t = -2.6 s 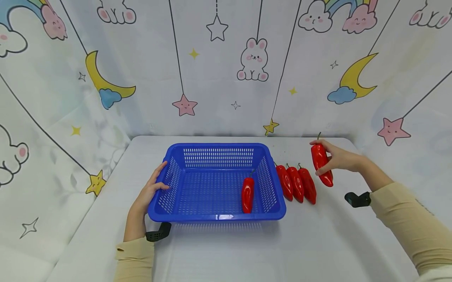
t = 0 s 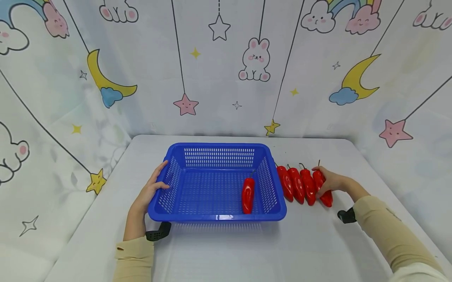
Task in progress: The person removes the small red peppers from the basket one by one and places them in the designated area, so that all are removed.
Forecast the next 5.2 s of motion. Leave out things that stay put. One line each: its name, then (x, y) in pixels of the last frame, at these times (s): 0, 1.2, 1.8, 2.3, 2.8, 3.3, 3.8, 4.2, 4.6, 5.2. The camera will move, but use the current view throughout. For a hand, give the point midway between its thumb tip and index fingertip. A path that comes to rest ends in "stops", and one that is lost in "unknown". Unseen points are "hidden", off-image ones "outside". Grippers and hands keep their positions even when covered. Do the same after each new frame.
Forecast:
right hand: (316, 183) (318, 180) (318, 174) (315, 162) (309, 157) (296, 152) (279, 153) (271, 152) (266, 153) (257, 160)

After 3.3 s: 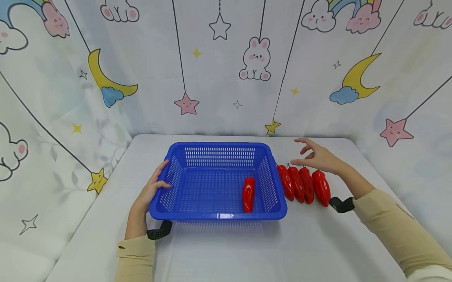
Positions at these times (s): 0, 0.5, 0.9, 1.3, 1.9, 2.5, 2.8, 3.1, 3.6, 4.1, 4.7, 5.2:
right hand: (297, 151) (279, 152) (272, 151) (266, 153) (257, 159) (250, 166) (247, 171) (246, 172) (243, 177) (241, 180) stops

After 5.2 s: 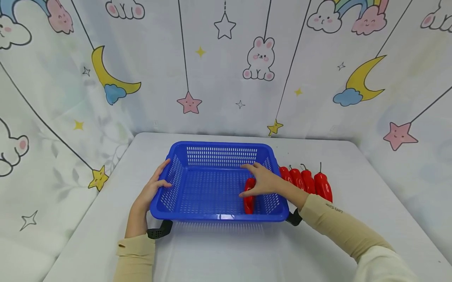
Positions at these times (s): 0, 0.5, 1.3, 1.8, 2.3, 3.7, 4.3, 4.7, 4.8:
red pepper: (249, 196) (249, 196) (249, 196) (251, 196) (250, 197) (250, 193) (250, 187) (251, 184) (252, 183)
right hand: (242, 181) (242, 184) (242, 187) (243, 191) (241, 193) (242, 188) (242, 183) (242, 180) (243, 178)

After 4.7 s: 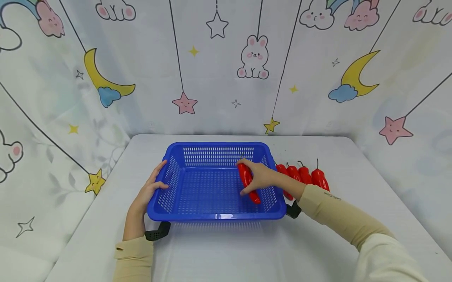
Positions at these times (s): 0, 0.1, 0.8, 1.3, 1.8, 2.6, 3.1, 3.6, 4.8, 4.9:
red pepper: (248, 183) (249, 182) (253, 176) (259, 172) (267, 168) (279, 166) (288, 163) (297, 162) (330, 161) (331, 161)
right hand: (239, 179) (240, 177) (245, 170) (250, 166) (258, 163) (270, 161) (280, 158) (290, 157) (323, 155) (325, 155)

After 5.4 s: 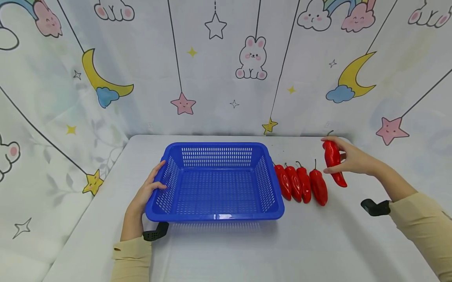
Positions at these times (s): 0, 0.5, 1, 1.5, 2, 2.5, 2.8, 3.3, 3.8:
red pepper: (334, 163) (338, 164) (342, 165) (344, 166) (345, 168) (345, 170) (346, 171) (346, 174) (343, 177)
right hand: (327, 156) (332, 157) (336, 158) (338, 159) (339, 161) (338, 164) (339, 165) (339, 167) (336, 172)

